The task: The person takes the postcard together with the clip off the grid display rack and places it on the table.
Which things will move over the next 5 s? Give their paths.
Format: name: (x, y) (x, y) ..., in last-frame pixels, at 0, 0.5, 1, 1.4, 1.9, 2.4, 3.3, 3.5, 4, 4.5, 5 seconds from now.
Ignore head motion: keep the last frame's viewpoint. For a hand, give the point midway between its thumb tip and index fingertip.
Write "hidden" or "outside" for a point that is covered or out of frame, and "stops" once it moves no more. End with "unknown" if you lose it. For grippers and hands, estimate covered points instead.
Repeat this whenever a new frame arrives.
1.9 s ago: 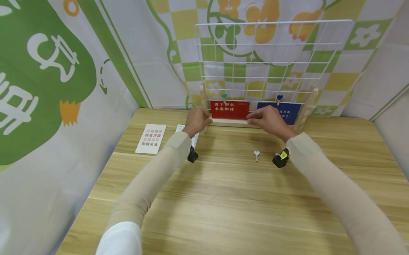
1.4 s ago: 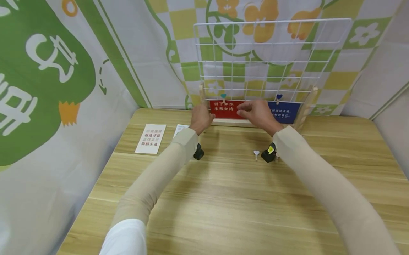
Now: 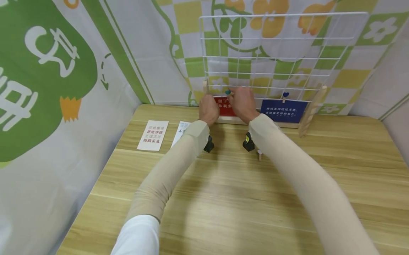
red postcard: (227, 106) (226, 107) (225, 106) (226, 108) (225, 109) (225, 109) (226, 110) (224, 110) (210, 110) (189, 114) (170, 120)
teal heart clip: (228, 94) (227, 93) (227, 94) (227, 94) (227, 94) (227, 94) (232, 92) (234, 92) (241, 93) (247, 95) (254, 99)
left hand: (209, 104) (208, 104) (209, 103) (210, 103) (209, 104) (209, 103) (206, 104) (201, 106) (184, 108) (164, 115) (146, 125)
right hand: (222, 92) (220, 92) (221, 92) (221, 93) (221, 94) (221, 94) (226, 91) (228, 91) (235, 92) (241, 94) (247, 98)

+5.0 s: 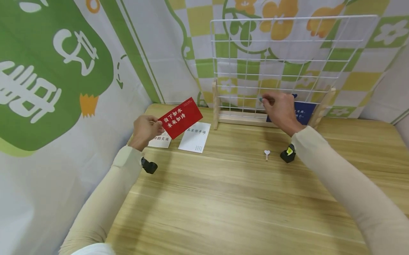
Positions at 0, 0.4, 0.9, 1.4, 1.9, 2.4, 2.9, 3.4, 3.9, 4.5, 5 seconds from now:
red postcard: (180, 118) (166, 127) (157, 140) (149, 154) (147, 163) (146, 168) stops
teal heart clip: (261, 100) (265, 105) (268, 124) (272, 141) (275, 154) stops
left hand: (157, 123) (144, 136) (137, 151) (130, 166) (127, 176) (128, 183) (129, 183) (129, 187) (128, 187) (129, 184) (158, 159)
right hand: (255, 99) (260, 102) (262, 123) (265, 137) (269, 150) (269, 155) (268, 153) (268, 153) (268, 152) (269, 148) (275, 138)

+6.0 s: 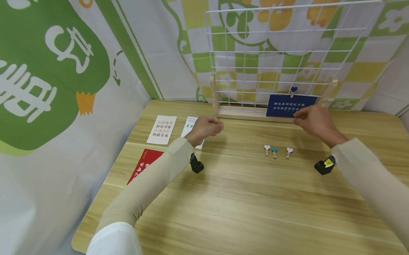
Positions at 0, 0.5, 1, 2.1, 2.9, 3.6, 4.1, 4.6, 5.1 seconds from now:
dark blue postcard: (291, 106) (291, 106) (291, 106) (290, 106) (288, 106) (287, 106) (285, 108) (283, 109) (280, 109)
left hand: (217, 126) (232, 118) (247, 111) (264, 102) (264, 100) (264, 101) (261, 104) (260, 105) (256, 105)
right hand: (285, 118) (288, 111) (290, 99) (289, 89) (285, 88) stops

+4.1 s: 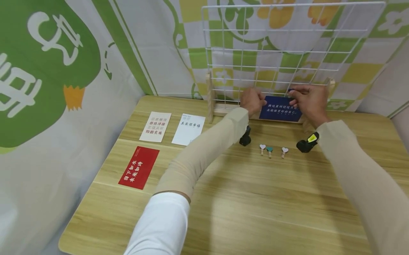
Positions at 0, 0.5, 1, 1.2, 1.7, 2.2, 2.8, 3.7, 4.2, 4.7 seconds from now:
dark blue postcard: (282, 108) (280, 109) (277, 109) (274, 109) (256, 107) (232, 108) (207, 115) (177, 136) (169, 153) (165, 161)
dark blue heart clip: (290, 93) (290, 92) (289, 90) (288, 91) (286, 95) (286, 103) (288, 109) (296, 120) (298, 134) (296, 144)
left hand: (258, 103) (257, 104) (253, 104) (248, 104) (230, 104) (207, 107) (183, 117) (155, 143) (149, 160) (146, 169)
right hand: (283, 90) (284, 90) (281, 89) (279, 89) (278, 95) (279, 102) (280, 109) (287, 121) (288, 136) (287, 145)

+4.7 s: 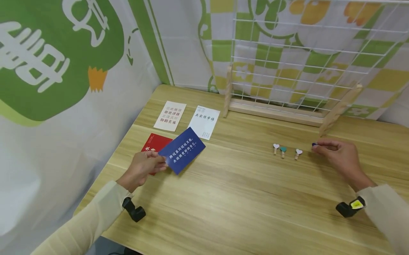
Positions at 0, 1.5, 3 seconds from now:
dark blue postcard: (181, 151) (181, 163) (184, 163)
dark blue heart clip: (314, 145) (311, 156) (308, 156)
left hand: (161, 157) (161, 174) (165, 179)
right hand: (304, 146) (304, 154) (300, 155)

